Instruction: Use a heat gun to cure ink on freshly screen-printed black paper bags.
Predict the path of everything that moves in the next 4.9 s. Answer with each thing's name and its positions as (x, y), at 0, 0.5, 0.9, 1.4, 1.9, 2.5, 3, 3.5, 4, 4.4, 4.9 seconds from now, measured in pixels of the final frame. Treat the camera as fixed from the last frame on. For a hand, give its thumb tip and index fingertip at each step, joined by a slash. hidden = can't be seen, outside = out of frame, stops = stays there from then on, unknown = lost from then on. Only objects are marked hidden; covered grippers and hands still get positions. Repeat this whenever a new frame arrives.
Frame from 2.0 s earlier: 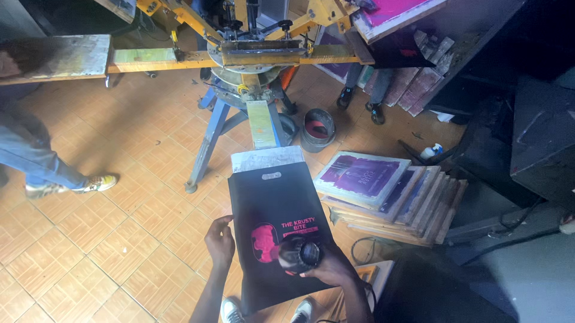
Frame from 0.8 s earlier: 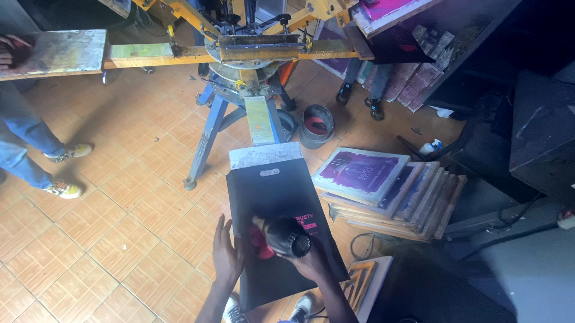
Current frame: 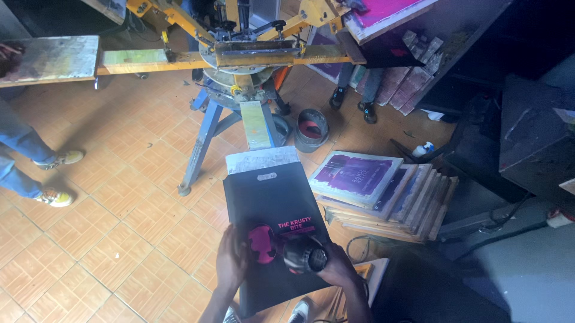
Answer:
black hair-dryer-style heat gun: (304, 254) (311, 234) (293, 247) (289, 250) (301, 255) (309, 256) (325, 261) (325, 262) (326, 261) (308, 269) (325, 252)
black bag with pink print: (279, 233) (279, 233) (279, 233) (279, 233) (279, 233) (279, 233) (279, 233) (279, 233) (279, 231) (205, 239) (59, 55)
left hand: (243, 242)/(234, 227) (287, 261)/(269, 232) (257, 245)/(262, 244) (244, 243)/(248, 238) (242, 242)/(247, 239) (245, 239)/(251, 234) (242, 238)/(248, 232) (249, 239)/(252, 224) (245, 238)/(247, 224) (244, 235)/(245, 224) (292, 250)/(299, 241)
right hand: (306, 266)/(309, 248) (303, 252)/(313, 243) (290, 262)/(297, 256) (298, 248)/(298, 236) (306, 266)/(314, 244) (319, 263)/(331, 238) (338, 260)/(323, 243) (322, 273)/(325, 259) (329, 276)/(333, 250) (314, 288)/(325, 260) (310, 268)/(305, 269)

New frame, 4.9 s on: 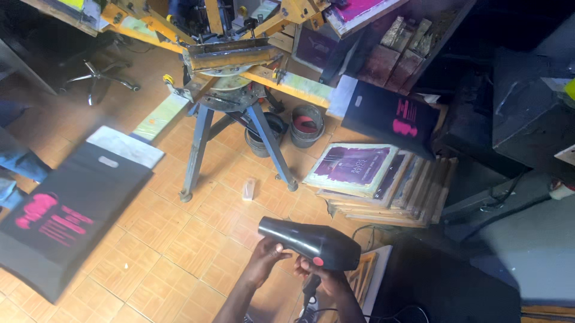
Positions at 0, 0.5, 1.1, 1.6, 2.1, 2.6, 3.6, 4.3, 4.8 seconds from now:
black hair-dryer-style heat gun: (316, 245) (329, 244) (342, 231) (299, 237) (294, 240) (307, 239) (320, 247) (310, 261) (318, 259)
black bag with pink print: (392, 117) (392, 117) (277, 226) (266, 228) stops
left hand: (282, 246)/(290, 236) (302, 239)/(308, 241) (267, 231)/(264, 219) (253, 232)/(252, 219) (245, 235)/(244, 219) (240, 237)/(240, 219) (237, 240)/(240, 228) (241, 243)/(241, 230) (234, 245)/(237, 232)
right hand: (302, 262)/(298, 264) (312, 261)/(308, 255) (331, 246)/(345, 234) (298, 255)/(305, 249) (290, 258)/(302, 229) (300, 256)/(310, 240) (315, 263)/(329, 260) (313, 280)/(322, 279) (307, 277)/(324, 277)

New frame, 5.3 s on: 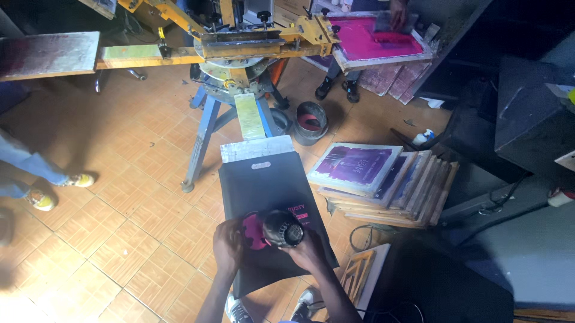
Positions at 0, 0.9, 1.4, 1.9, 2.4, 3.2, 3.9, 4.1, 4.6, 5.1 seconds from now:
black hair-dryer-style heat gun: (282, 229) (282, 248) (261, 230) (279, 219) (281, 247) (274, 227) (284, 241) (283, 231) (291, 219) (279, 243)
left hand: (235, 233)/(240, 222) (214, 242)/(214, 237) (223, 232)/(220, 230) (229, 229)/(227, 219) (218, 210)/(225, 207) (213, 213)/(217, 209) (222, 214)/(224, 213) (229, 217)/(233, 208) (273, 258)/(265, 229) (238, 230)/(239, 215)
right hand: (279, 248)/(286, 237) (280, 269)/(285, 237) (264, 251)/(270, 234) (277, 237)/(277, 222) (278, 266)/(281, 240) (274, 248)/(277, 235) (277, 257)/(283, 225) (284, 250)/(285, 234) (287, 238)/(294, 225) (269, 259)/(276, 231)

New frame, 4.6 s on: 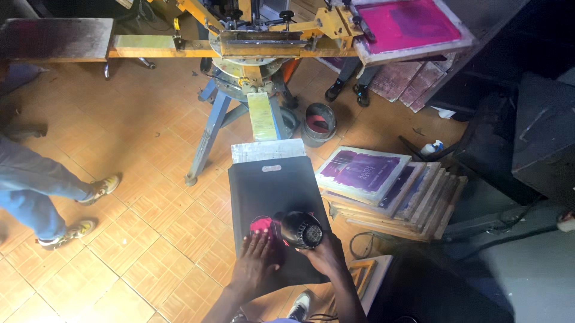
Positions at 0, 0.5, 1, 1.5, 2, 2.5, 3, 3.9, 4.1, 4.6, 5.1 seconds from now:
black hair-dryer-style heat gun: (301, 230) (290, 255) (323, 242) (310, 244) (317, 235) (321, 241) (325, 252) (340, 250) (348, 236) (335, 224) (310, 224)
black bag with pink print: (280, 224) (280, 224) (283, 223) (280, 222) (85, 45) stops
left hand: (278, 266)/(272, 236) (246, 237)/(247, 221) (249, 243)/(254, 232) (251, 238)/(257, 223) (287, 237)/(292, 232) (287, 225)/(300, 218) (306, 217)/(324, 218) (324, 225)/(331, 234) (327, 236)/(329, 233) (316, 239)/(315, 222) (291, 250)/(288, 225)
right hand: (296, 250)/(304, 236) (279, 273)/(287, 243) (313, 259)/(324, 253) (313, 257)/(319, 259) (302, 250)/(299, 245) (304, 259)/(303, 240) (303, 300)/(312, 278) (328, 284)/(348, 263) (336, 250)/(353, 238) (328, 243)/(337, 243) (308, 244)/(315, 252)

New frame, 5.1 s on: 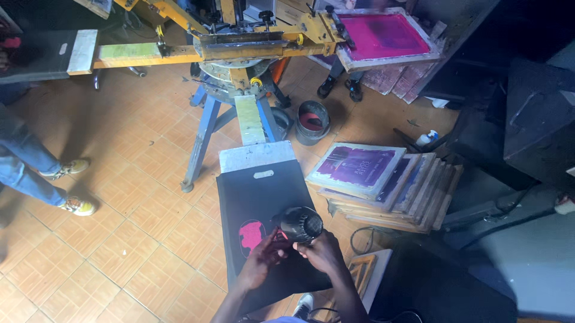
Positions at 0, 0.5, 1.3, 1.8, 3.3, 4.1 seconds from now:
black hair-dryer-style heat gun: (300, 225) (321, 227) (310, 224) (311, 235) (264, 246) (267, 228)
left hand: (282, 253)/(279, 228) (302, 251)/(301, 221) (297, 239)/(301, 209) (298, 248)/(302, 219) (255, 267)/(254, 228) (260, 247)/(256, 211)
right hand: (298, 246)/(306, 254) (317, 248)/(324, 257) (308, 245)/(314, 255) (308, 257)/(318, 255) (267, 270)/(270, 259) (271, 250)/(277, 245)

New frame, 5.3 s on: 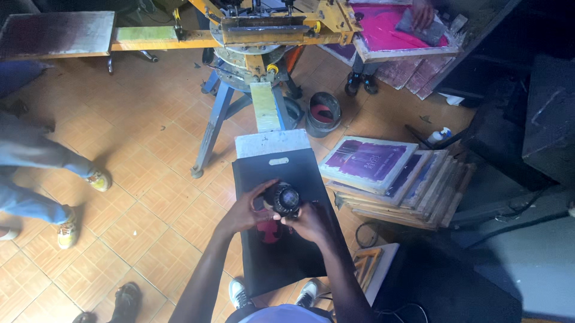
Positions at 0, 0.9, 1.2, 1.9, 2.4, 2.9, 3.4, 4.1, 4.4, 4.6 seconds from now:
black hair-dryer-style heat gun: (282, 198) (286, 208) (297, 221) (331, 225) (328, 231) (336, 230) (329, 221) (332, 223) (327, 229) (341, 220)
left hand: (281, 215)/(280, 180) (265, 220)/(265, 192) (263, 209)/(265, 192) (281, 249)/(274, 222) (280, 250)/(282, 243) (262, 242)/(263, 240) (273, 237)/(274, 240) (273, 241)/(275, 244) (274, 238)/(276, 245) (274, 235)/(277, 239)
right hand: (283, 221)/(290, 215) (283, 230)/(293, 222) (297, 245)/(296, 224) (316, 244)/(317, 232) (316, 247)/(322, 230) (335, 241)/(344, 219) (320, 240)/(324, 226) (321, 241)/(324, 238) (319, 250)/(327, 239) (325, 237)/(326, 242)

